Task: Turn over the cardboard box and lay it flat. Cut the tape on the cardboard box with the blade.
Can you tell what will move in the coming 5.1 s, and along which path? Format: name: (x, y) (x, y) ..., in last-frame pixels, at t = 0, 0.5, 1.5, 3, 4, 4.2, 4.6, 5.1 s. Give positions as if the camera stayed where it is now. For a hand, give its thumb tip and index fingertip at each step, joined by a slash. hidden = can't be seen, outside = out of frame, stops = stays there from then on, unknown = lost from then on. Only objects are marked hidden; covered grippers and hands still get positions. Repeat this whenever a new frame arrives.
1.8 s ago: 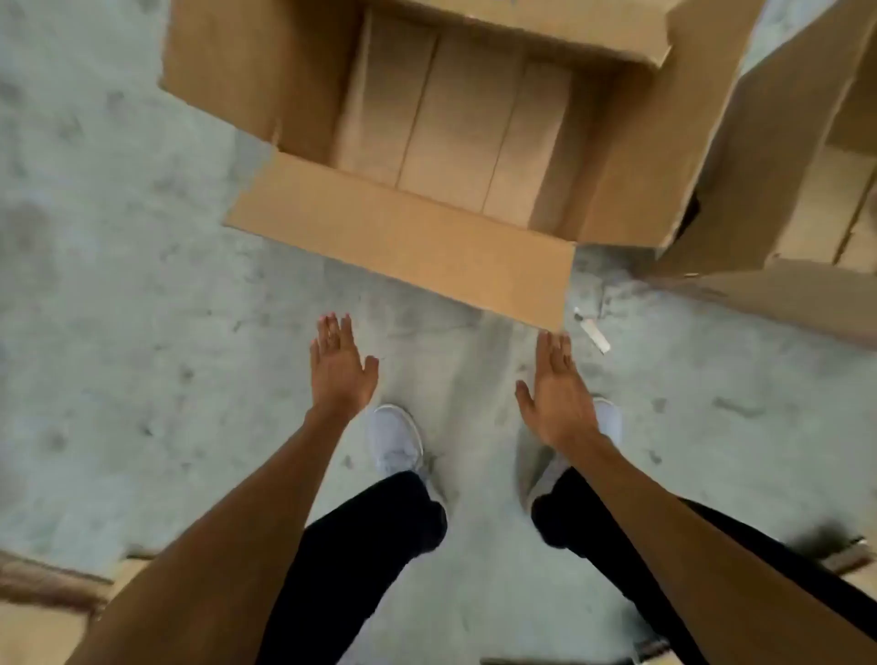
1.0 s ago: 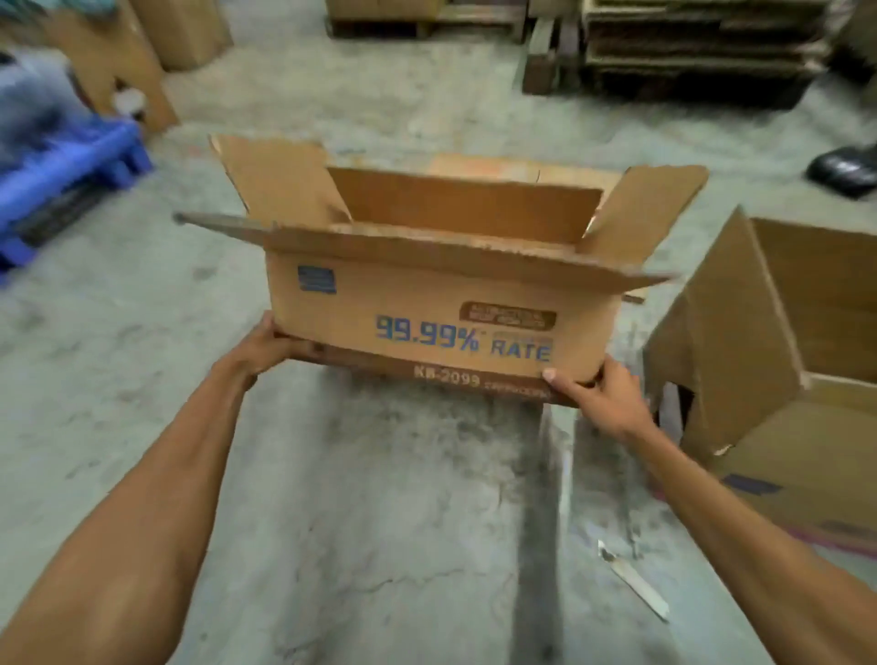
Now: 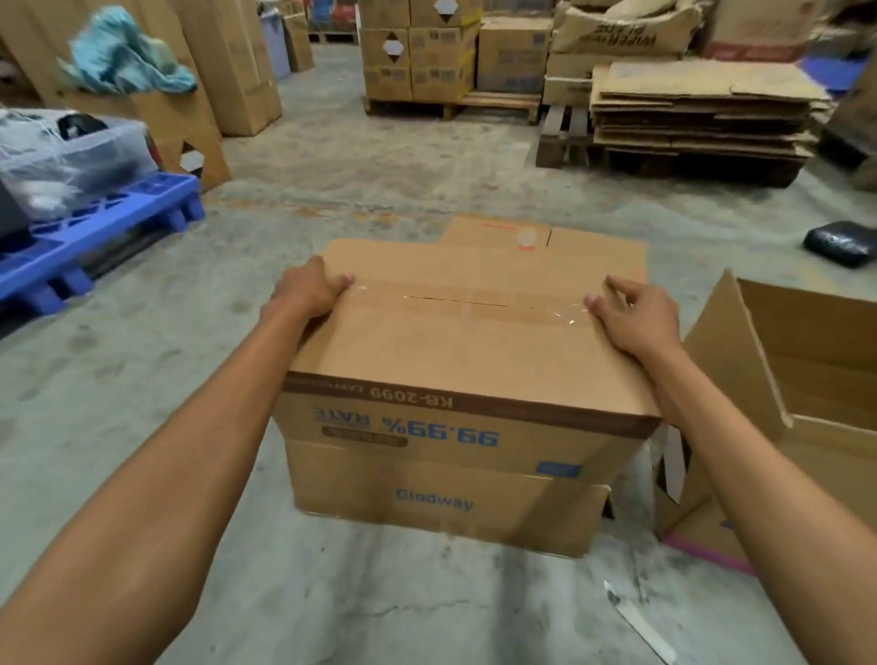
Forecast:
cardboard box with brown stripe: (459, 384) (492, 398) stops
small blade with white handle: (640, 627) (640, 627) (643, 577) (347, 243) (305, 267) (299, 287) (327, 296) (324, 298)
left hand: (352, 275)/(320, 267) (523, 307)/(511, 277) (534, 304)/(521, 278) (329, 303)/(296, 310) (302, 313)/(301, 316) (302, 319)/(301, 321) stops
right hand: (587, 294)/(607, 283) (587, 285)/(593, 287) (655, 588)/(663, 585) (346, 239)/(350, 239) (306, 249)/(301, 264) (302, 268)/(295, 283) (328, 293)/(321, 304) (324, 288)/(317, 299)

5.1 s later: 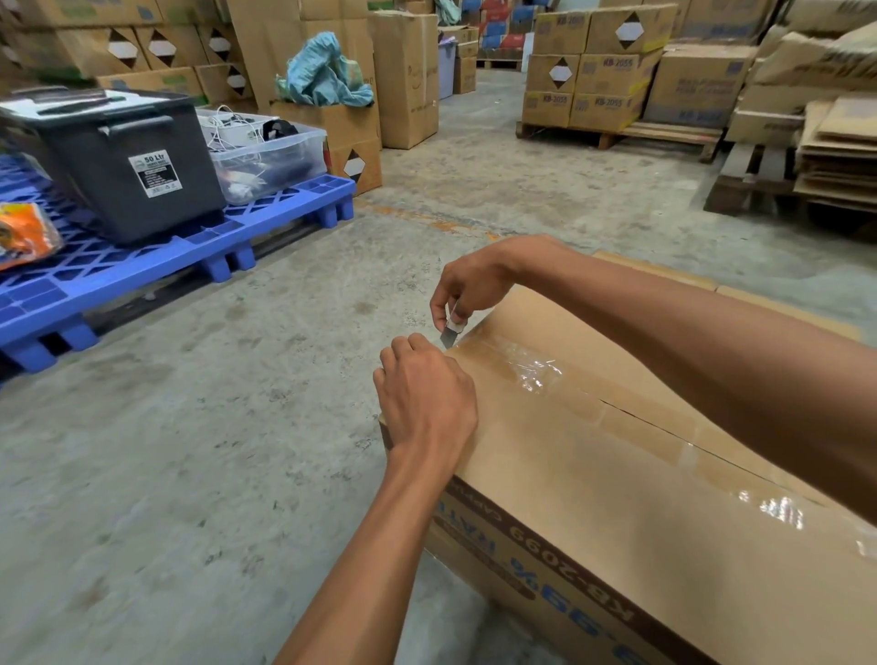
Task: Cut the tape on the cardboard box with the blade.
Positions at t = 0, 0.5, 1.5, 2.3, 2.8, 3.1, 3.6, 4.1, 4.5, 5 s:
cardboard box with brown stripe: (637, 507) (637, 507) (637, 507) (637, 507) (637, 507) (642, 508) (567, 479) (553, 475) (554, 471) (559, 481)
small blade with white handle: (452, 329) (449, 329) (452, 325) (455, 327) (465, 320) (493, 307) (430, 284) (393, 305) (387, 309) (400, 315)
left hand: (435, 354)/(425, 351) (433, 357)/(422, 351) (461, 351)/(436, 357) (501, 355)/(433, 363) (433, 343)/(438, 359) (466, 339)/(438, 376) (355, 322)/(353, 355) stops
right hand: (456, 319)/(446, 328) (455, 319)/(443, 330) (451, 314)/(448, 330) (457, 320)/(450, 332) (470, 304)/(468, 325) (497, 298)/(490, 315) (443, 277)/(428, 278) (401, 290)/(396, 291) (396, 294)/(394, 297) (406, 302)/(400, 307)

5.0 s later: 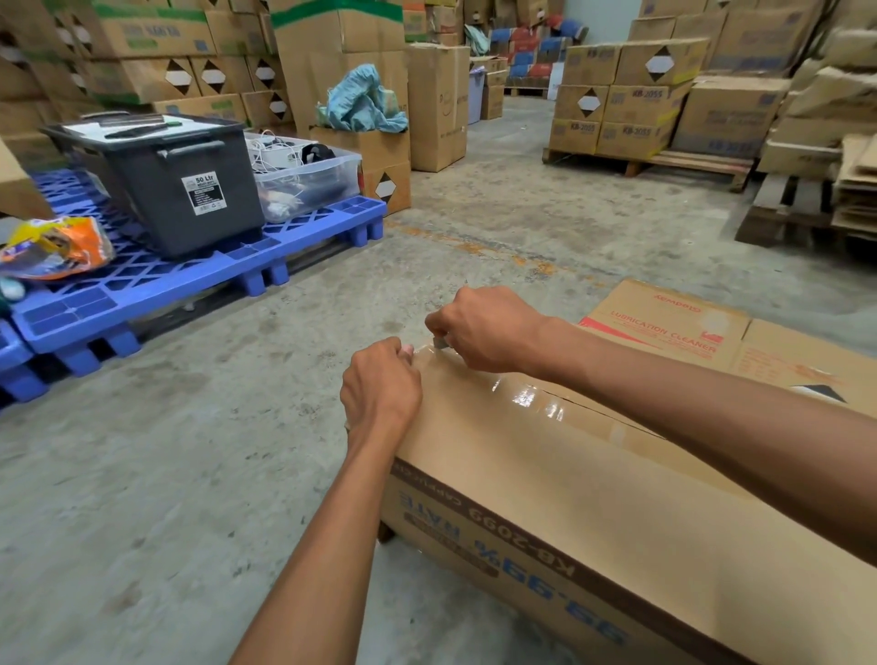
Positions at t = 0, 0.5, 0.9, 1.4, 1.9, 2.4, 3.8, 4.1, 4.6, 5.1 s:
cardboard box with brown stripe: (610, 521) (585, 495) (528, 477) (575, 459) stops
small blade with white handle: (441, 341) (509, 369) (548, 387) (609, 396) (786, 482) (860, 522) (828, 475) (830, 495) (837, 526) (815, 563)
left hand: (399, 342)/(399, 374) (389, 327)/(392, 356) (388, 318)/(371, 308) (528, 347)/(516, 316) (531, 346)/(516, 318) (674, 400)/(667, 361) (648, 380)/(641, 345) stops
right hand: (448, 330)/(441, 334) (515, 349)/(517, 360) (572, 382)/(564, 381) (612, 379)/(613, 382) (785, 465)/(771, 459) (857, 504)/(849, 508) (827, 481)/(819, 479) (825, 493)/(817, 500) (823, 511)/(822, 522) (807, 552)/(806, 563)

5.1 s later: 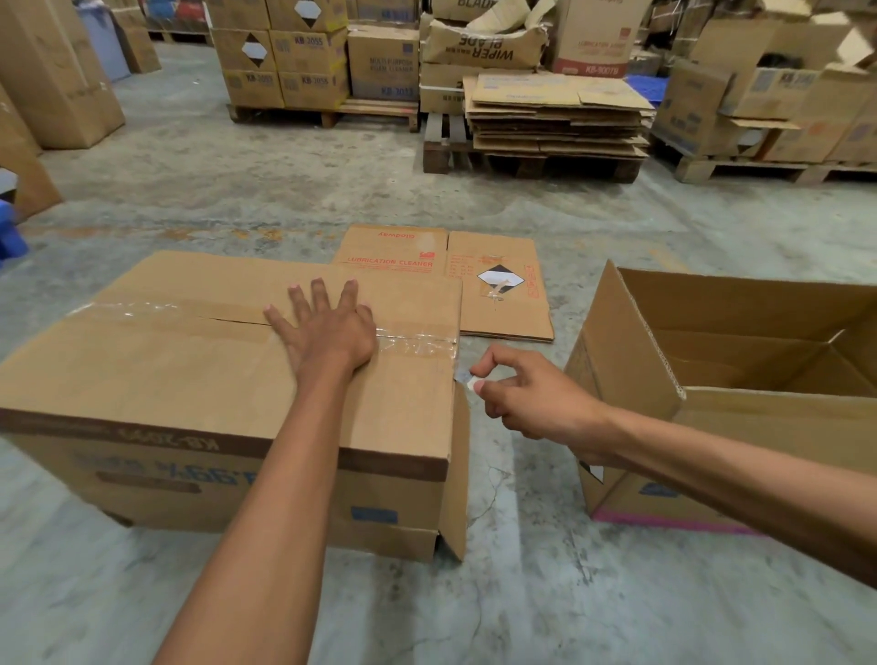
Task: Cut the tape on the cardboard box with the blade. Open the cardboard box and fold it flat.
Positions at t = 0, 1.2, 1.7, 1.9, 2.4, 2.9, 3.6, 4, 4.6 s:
cardboard box with brown stripe: (247, 404) (234, 404) (310, 364) (316, 358) (341, 352) (315, 328) (230, 242) (272, 483) (277, 467)
small blade with white handle: (470, 381) (518, 541) stops
left hand: (358, 304)/(346, 279) (273, 290)/(257, 276) (61, 293)/(122, 320) (94, 322)/(131, 308) (262, 314)/(159, 306) (212, 289)/(173, 312) outside (138, 599)/(141, 583) (179, 618)/(167, 526)
right hand: (473, 377)/(477, 384) (393, 371)/(434, 349) (484, 254)/(475, 262) (503, 247)/(475, 243) (387, 284)/(431, 295) (395, 287)/(404, 277) (481, 284)/(418, 252) (505, 576)/(428, 508) (403, 531)/(337, 491)

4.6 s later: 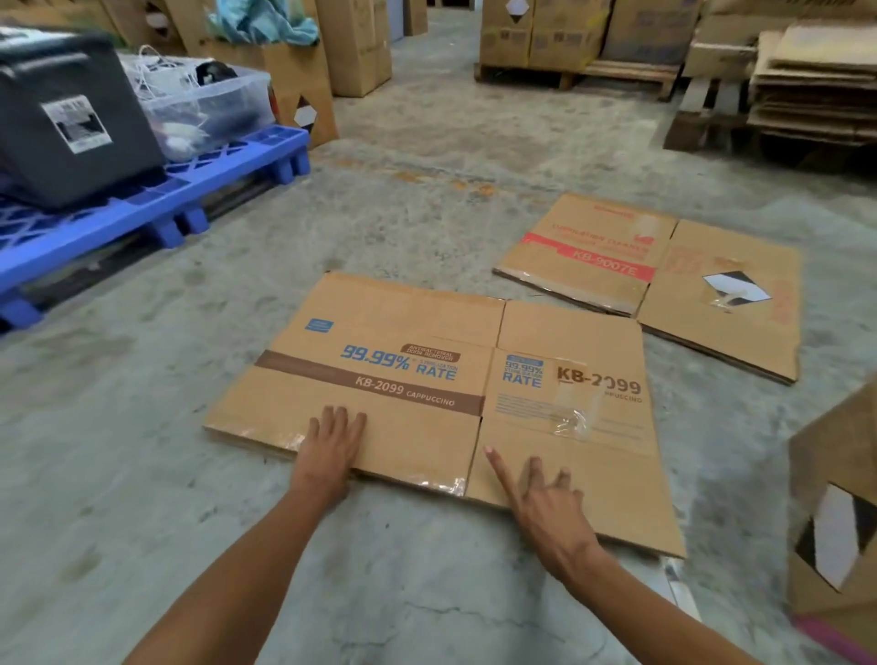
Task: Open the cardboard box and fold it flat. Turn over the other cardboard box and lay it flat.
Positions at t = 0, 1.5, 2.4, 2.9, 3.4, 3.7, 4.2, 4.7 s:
cardboard box with brown stripe: (452, 398) (680, 93) (630, 273) (630, 269) (644, 264) stops
left hand: (345, 483)/(354, 408) (521, 109)/(552, 86) (626, 260)/(623, 243) (628, 261)/(625, 241) (653, 236)/(643, 223) outside unknown
right hand: (546, 512)/(496, 443) (805, 120)/(727, 83) (645, 263)/(664, 253) (645, 263)/(663, 252) (729, 258)/(740, 226) outside unknown

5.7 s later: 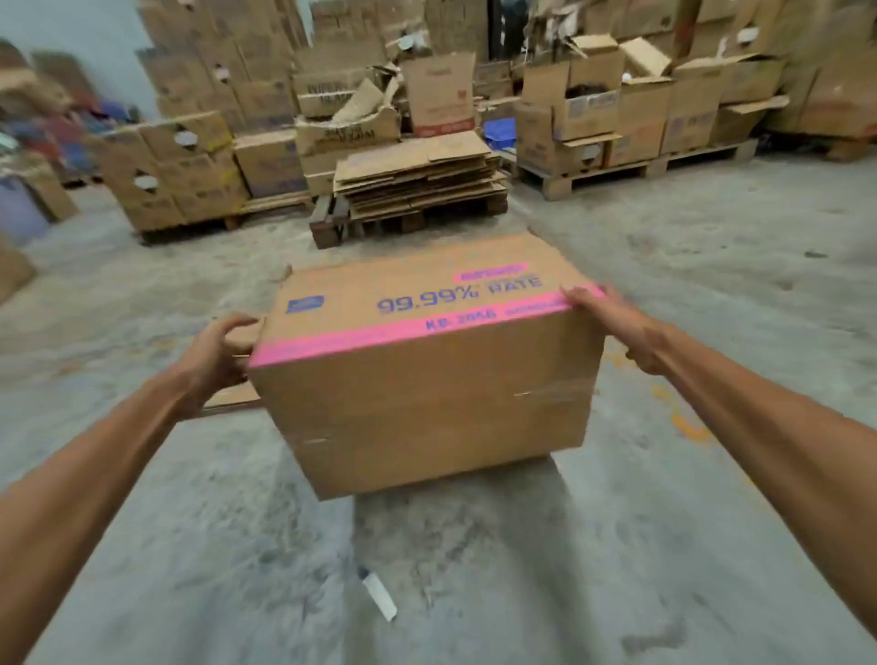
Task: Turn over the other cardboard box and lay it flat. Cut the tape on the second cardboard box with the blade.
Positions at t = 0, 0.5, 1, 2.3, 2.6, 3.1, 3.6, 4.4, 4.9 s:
cardboard box with pink stripe: (432, 359) (301, 374) (346, 410) (336, 416) stops
small blade with white handle: (378, 594) (378, 594) (378, 594) (371, 587) (361, 581) (291, 462) (229, 301) (223, 321) (188, 348)
right hand: (570, 282)/(578, 286) (401, 276)/(411, 251) (417, 315)/(438, 293) (358, 596)/(381, 579) (376, 572)/(377, 563) (297, 465)/(308, 463) (224, 291)/(243, 315) (226, 319)/(223, 323) (190, 345)/(182, 349)

